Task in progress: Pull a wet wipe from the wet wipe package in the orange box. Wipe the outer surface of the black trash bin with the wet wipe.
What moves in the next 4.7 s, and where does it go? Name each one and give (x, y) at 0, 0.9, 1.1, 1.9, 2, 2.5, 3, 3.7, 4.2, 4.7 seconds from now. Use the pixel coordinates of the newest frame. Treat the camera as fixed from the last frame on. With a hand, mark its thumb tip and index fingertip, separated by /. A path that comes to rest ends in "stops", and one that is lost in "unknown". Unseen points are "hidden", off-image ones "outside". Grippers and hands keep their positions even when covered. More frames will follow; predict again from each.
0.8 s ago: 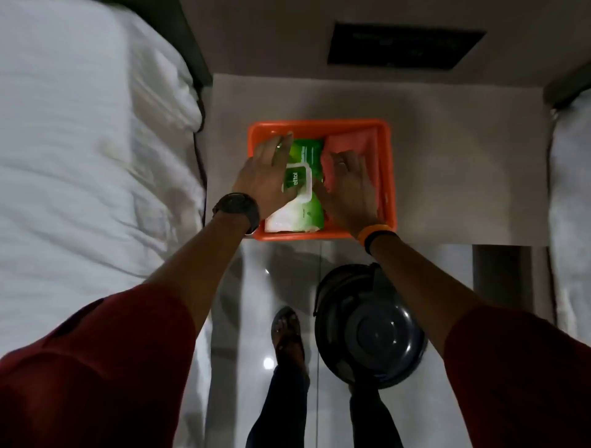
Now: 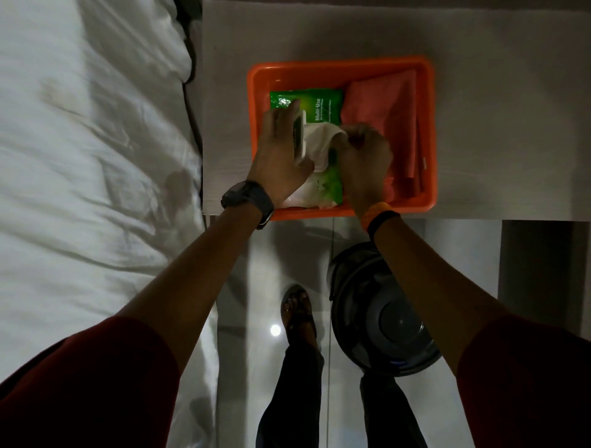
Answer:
white wet wipe: (320, 143) (471, 259) (525, 318) (435, 335) (422, 307) (393, 276) (422, 281) (425, 299) (440, 311) (452, 320)
black pedal trash bin: (390, 312) (390, 312) (390, 311) (380, 311) (378, 307) (374, 309) (376, 312) (388, 319) (372, 316) (395, 317)
green wet wipe package with white flap: (307, 150) (291, 141) stops
left hand: (309, 160)/(295, 108) (425, 263)/(425, 249) (454, 330)/(456, 301) (398, 370)/(407, 347) (396, 364)/(401, 335) (390, 369)/(394, 340) (394, 368)/(399, 344) (416, 315)/(410, 291) (449, 328)/(434, 319) (423, 284)/(409, 298)
right hand: (341, 138)/(337, 135) (497, 264)/(487, 257) (541, 317)/(546, 314) (418, 341)/(414, 316) (404, 324)/(397, 291) (395, 282)/(380, 269) (420, 289)/(415, 270) (425, 314)/(411, 295) (423, 296)/(411, 285) (449, 326)/(444, 305)

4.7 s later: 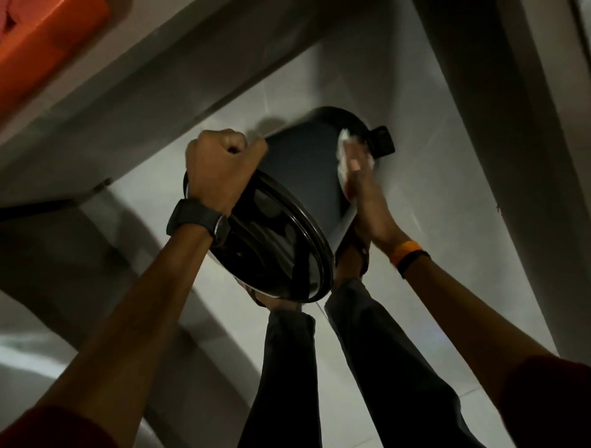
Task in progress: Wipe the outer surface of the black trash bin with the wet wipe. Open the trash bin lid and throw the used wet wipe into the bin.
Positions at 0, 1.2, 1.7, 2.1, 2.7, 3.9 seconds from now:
white wet wipe: (351, 163) (297, 184) (300, 172) (338, 159) hidden (304, 264)
black pedal trash bin: (282, 205) (275, 226) (268, 217) (266, 211) (259, 184) (248, 200)
left hand: (257, 136)/(240, 168) (255, 162)/(250, 191) (241, 146)/(235, 173) (241, 131)/(228, 157) (350, 236)/(353, 211) outside
right hand: (343, 173)/(338, 151) (306, 210)/(285, 187) (310, 195)/(298, 169) (342, 172)/(343, 154) (345, 229)/(336, 230) (320, 273)/(317, 259)

